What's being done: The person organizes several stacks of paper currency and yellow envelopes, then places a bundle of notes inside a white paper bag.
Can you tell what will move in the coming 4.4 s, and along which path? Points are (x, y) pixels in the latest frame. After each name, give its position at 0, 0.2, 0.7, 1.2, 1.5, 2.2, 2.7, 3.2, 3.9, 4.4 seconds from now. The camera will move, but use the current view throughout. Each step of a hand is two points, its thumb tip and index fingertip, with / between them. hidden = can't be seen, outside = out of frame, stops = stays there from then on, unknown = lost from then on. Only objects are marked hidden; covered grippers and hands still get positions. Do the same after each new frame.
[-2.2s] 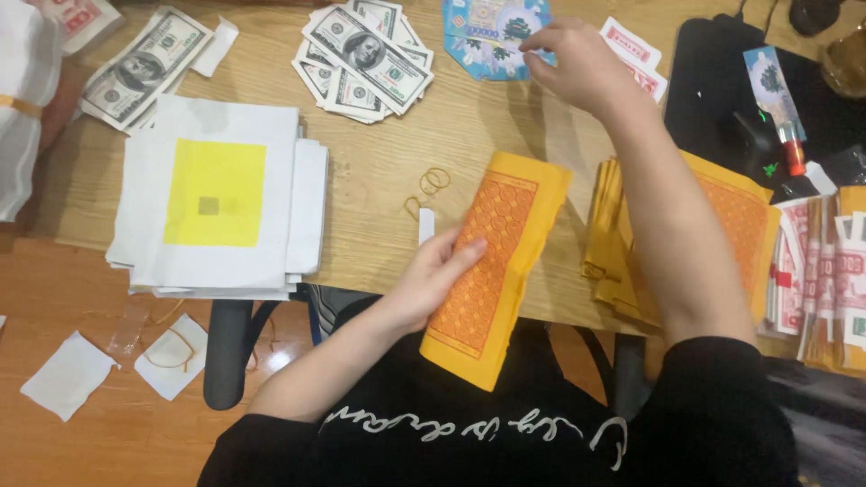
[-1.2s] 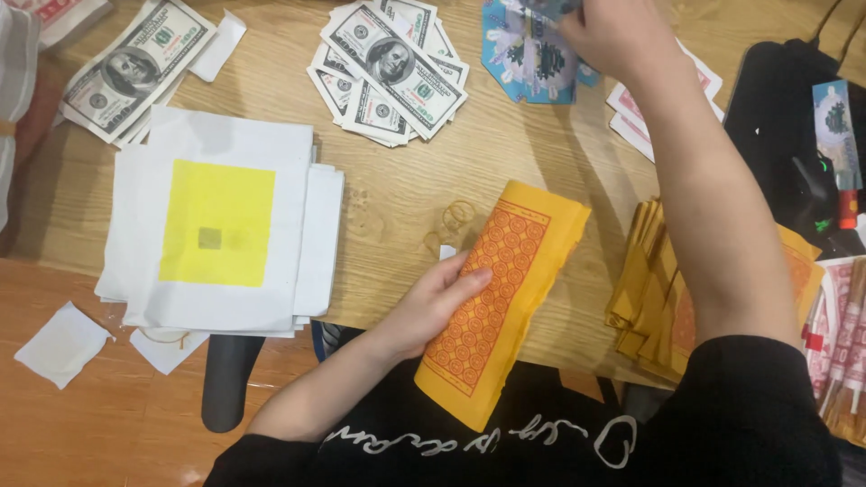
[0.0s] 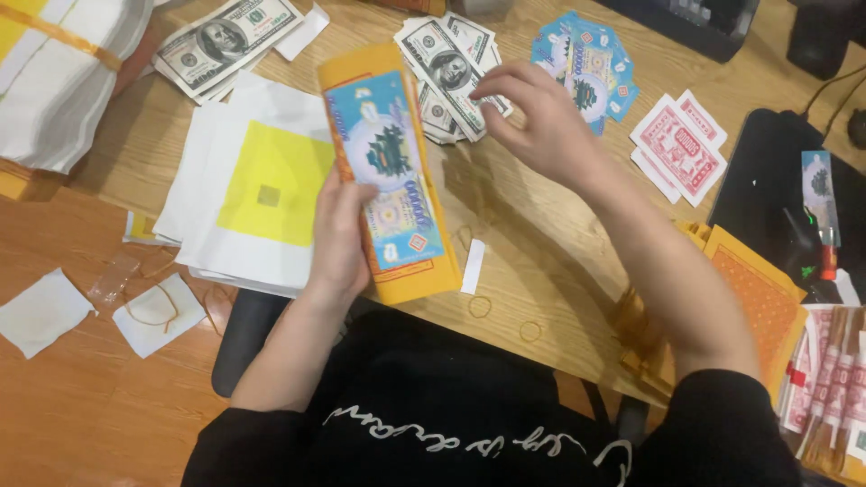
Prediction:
folded yellow paper with orange pattern: (390, 173) (362, 163) (379, 169) (379, 161) (416, 185) (456, 209) (458, 209) (493, 214) (565, 250) (565, 233)
blue paper note: (384, 170) (356, 160) (373, 168) (375, 169) (410, 198) (452, 212) (454, 210) (495, 211) (572, 244) (571, 233)
hundred-dollar paper note: (453, 74) (448, 73) (455, 80) (458, 138) (456, 183) hidden hidden hidden hidden hidden
red and white 500000 note: (679, 149) (679, 149) (679, 149) (679, 149) (679, 149) (669, 143) (682, 132) (690, 157) (589, 275) (595, 252)
left hand: (378, 193)/(380, 155) (349, 185)/(355, 153) (361, 188)/(371, 154) (374, 185)/(373, 156) (403, 202)/(406, 169) (443, 222)/(450, 186) (446, 220)/(456, 182) (477, 217)/(479, 183) (576, 232)/(556, 187) (550, 222)/(536, 175)
right hand: (484, 114)/(471, 103) (445, 86)/(452, 64) (484, 66)/(472, 36) (464, 133)/(458, 151) (448, 193)/(449, 217) (671, 185)/(680, 142) (717, 150)/(726, 109) (731, 161)/(741, 116) (619, 262)/(582, 248) (669, 256)/(680, 225)

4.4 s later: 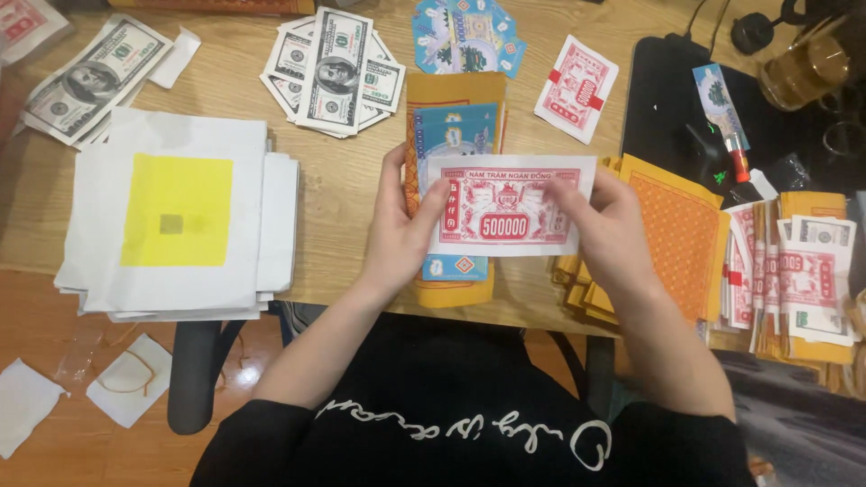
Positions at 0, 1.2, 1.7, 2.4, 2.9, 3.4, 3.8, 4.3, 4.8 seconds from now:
folded yellow paper with orange pattern: (455, 189) (482, 197) (287, 166) (473, 288) (483, 290) (518, 233) (504, 208) (491, 259) (540, 258)
blue paper note: (455, 187) (475, 220) (282, 172) (466, 287) (478, 295) (515, 248) hidden hidden hidden
red and white 500000 note: (511, 206) (490, 239) (322, 192) (474, 304) (483, 309) (520, 265) (518, 257) (514, 243) (491, 273)
left hand: (435, 182)/(415, 141) (469, 218)/(446, 159) (271, 184)/(261, 139) (458, 269)/(476, 250) (466, 271)/(485, 246) (500, 239)/(497, 226) (533, 258)/(521, 249) (452, 345)/(478, 307) (400, 225)/(404, 249)
right hand: (552, 186)/(558, 156) (490, 227)/(505, 199) (479, 293)/(468, 268) (490, 279)/(493, 255) (546, 291)/(524, 292) (521, 238)/(539, 207) (523, 242)/(532, 235) (514, 263)/(501, 259) (543, 259)/(562, 241)

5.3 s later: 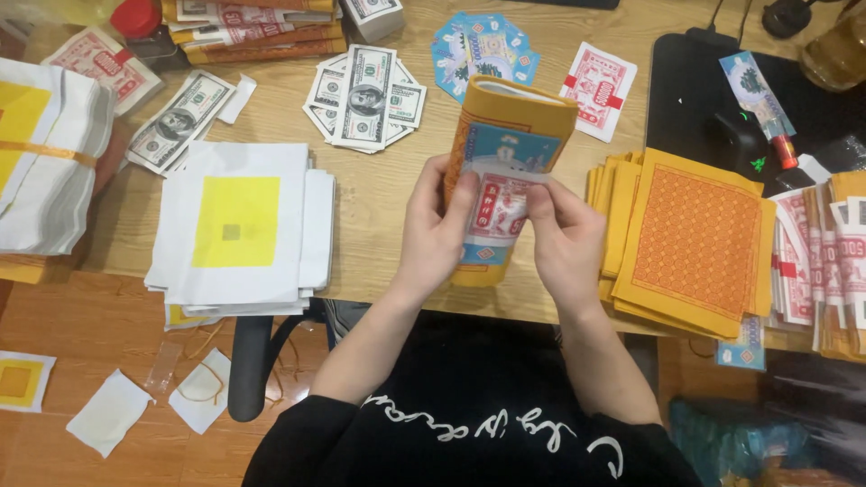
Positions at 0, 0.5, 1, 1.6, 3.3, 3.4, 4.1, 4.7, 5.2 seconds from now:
folded yellow paper with orange pattern: (503, 183) (516, 184) (461, 181) (332, 60) hidden hidden hidden hidden hidden
blue paper note: (501, 192) (513, 193) (460, 185) (322, 45) hidden hidden hidden hidden hidden
red and white 500000 note: (501, 207) (510, 207) (468, 197) (313, 33) hidden hidden hidden hidden hidden
white paper with yellow square: (237, 222) (237, 222) (237, 222) (237, 222) (237, 222) (237, 222) (246, 215) (197, 202) (390, 222)
yellow paper with orange pattern: (695, 241) (695, 241) (695, 241) (695, 241) (695, 241) (695, 241) (695, 232) (703, 231) (648, 212)
left hand: (470, 179)/(473, 162) (469, 184)/(476, 163) (422, 163)/(438, 155) (286, 43)/(300, 33) (309, 35)/(301, 21) (290, 89)/(279, 110) (211, 216)/(191, 226) (186, 226)/(178, 218) (339, 233)/(338, 179)
right hand: (528, 188)/(521, 174) (529, 179)/(525, 199) (486, 204)/(488, 230) (471, 214)/(460, 215) (450, 245)/(443, 240) (457, 244)/(450, 239) (746, 230)/(746, 248) (728, 240)/(762, 243) (689, 222)/(711, 179)

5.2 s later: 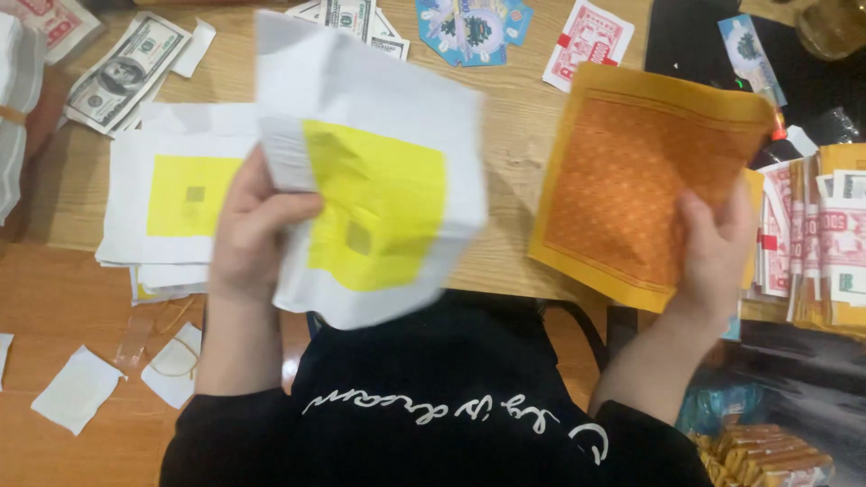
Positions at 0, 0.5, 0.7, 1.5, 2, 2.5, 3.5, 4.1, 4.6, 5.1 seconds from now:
white paper with yellow square: (372, 196) (525, 194) (534, 192) (539, 208) (515, 245) (537, 190) hidden (465, 253) (425, 222) (388, 193)
yellow paper with orange pattern: (643, 187) (580, 199) (576, 204) (552, 187) (567, 190) (543, 168) (524, 289) (404, 295) (386, 300) (372, 268)
hundred-dollar paper note: (349, 14) (349, 14) (349, 14) (349, 14) (349, 14) (349, 14) (349, 14) (349, 14) (349, 53) (382, 43)
left hand: (316, 208)/(313, 147) (479, 172)/(465, 118) (485, 170)/(472, 119) (514, 181)/(486, 129) (533, 221)/(545, 202) (471, 210)/(477, 189) (501, 246)/(533, 236) (385, 273)/(410, 270) (362, 276)/(388, 273) (335, 235)/(362, 218)
right hand: (682, 197)/(706, 153) (618, 188)/(614, 154) (593, 184)/(600, 143) (590, 191)/(617, 145) (596, 270)/(589, 243) (604, 199)/(608, 161) (615, 225)/(565, 262) (373, 41)/(372, 66) (315, 39)/(343, 31) outside

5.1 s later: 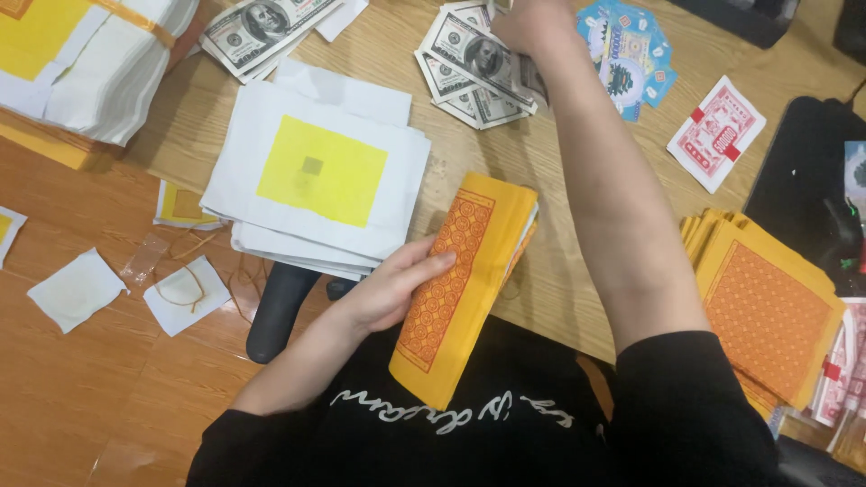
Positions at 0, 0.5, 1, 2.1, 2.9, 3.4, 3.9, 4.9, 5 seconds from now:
white paper with yellow square: (525, 233) (520, 221) hidden hidden hidden (568, 241) (561, 234) (630, 281) (637, 276)
yellow paper with orange pattern: (463, 289) (471, 267) (537, 262) (506, 260) (507, 183) (540, 212) (539, 216) (607, 260) (612, 252)
hundred-dollar paper note: (522, 61) (507, 53) (537, 252) (502, 247) (501, 174) (531, 206) (525, 203) (600, 248) (603, 241)
blue paper note: (625, 57) (625, 57) (625, 57) (620, 51) (620, 97) (585, 222) hidden hidden hidden
red and white notes with red band: (716, 133) (716, 133) (716, 133) (716, 133) (716, 133) (716, 133) (736, 116) (698, 288) (719, 286)
left hand: (452, 255)/(473, 240) (459, 238)/(477, 227) (521, 240)/(532, 219) (494, 231)/(509, 210) (488, 169)/(498, 135) (528, 197)/(546, 155) (534, 197)/(544, 174) (604, 233)/(621, 214) (608, 227)/(623, 204)
right hand: (508, 4)/outside (526, 59)/(529, 67) (544, 295)/(520, 277) (589, 63)/(618, 37) (633, 109)/(635, 86) (584, 217)/(581, 181) (723, 143)/(726, 139) (715, 304)/(724, 277) (764, 389)/(776, 272)

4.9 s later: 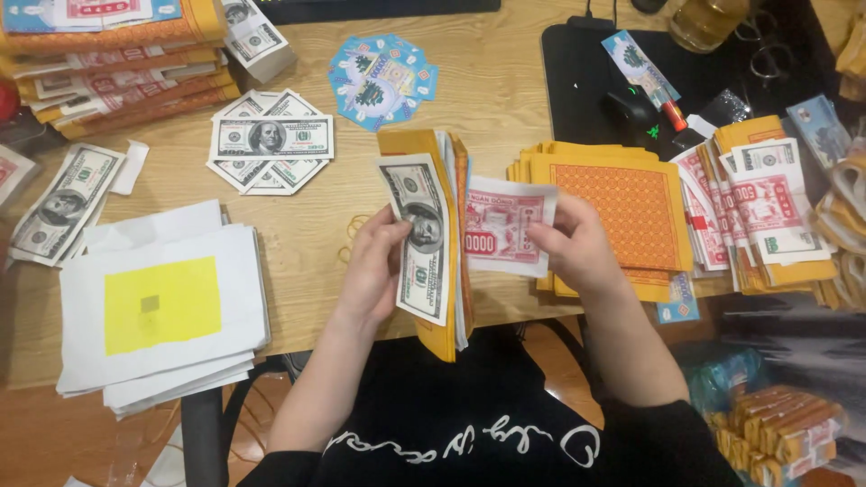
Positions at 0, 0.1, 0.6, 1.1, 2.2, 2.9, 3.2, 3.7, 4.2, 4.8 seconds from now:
white paper with yellow square: (455, 250) (456, 243) hidden hidden (473, 164) hidden hidden hidden hidden hidden
yellow paper with orange pattern: (426, 243) (425, 235) (435, 224) (438, 238) (465, 245) (285, 259) (305, 265) (295, 277) (398, 279) (396, 276)
hundred-dollar paper note: (419, 237) (416, 230) (434, 225) (436, 235) (461, 252) (285, 257) (302, 264) (290, 278) (393, 279) (391, 274)
red and white notes with red band: (507, 226) (502, 219) (508, 225) (513, 239) (463, 258) (305, 258) (323, 265) (310, 279) (405, 282) (408, 275)
thin rubber band: hidden hidden hidden hidden hidden (393, 270) (403, 271) (413, 262) hidden hidden
small white paper strip: hidden hidden hidden hidden (363, 277) (351, 261) (344, 263) (344, 263) (344, 263) hidden
left hand: (407, 225)/(416, 202) (404, 219)/(412, 194) (415, 218)/(405, 184) (413, 225)/(402, 189) (440, 243)/(428, 206) (241, 246)/(246, 210) (269, 247)/(273, 210) (258, 257)/(266, 221) (372, 253)/(386, 226) (370, 253)/(382, 230)
right hand: (519, 232)/(515, 207) (560, 284)/(537, 183) (489, 231)/(504, 187) (468, 286)/(475, 204) (492, 235)/(484, 208) (392, 277)/(383, 267) (398, 263)/(395, 258) (412, 263)/(409, 261) (414, 252)/(417, 253) (427, 251)/(423, 248)

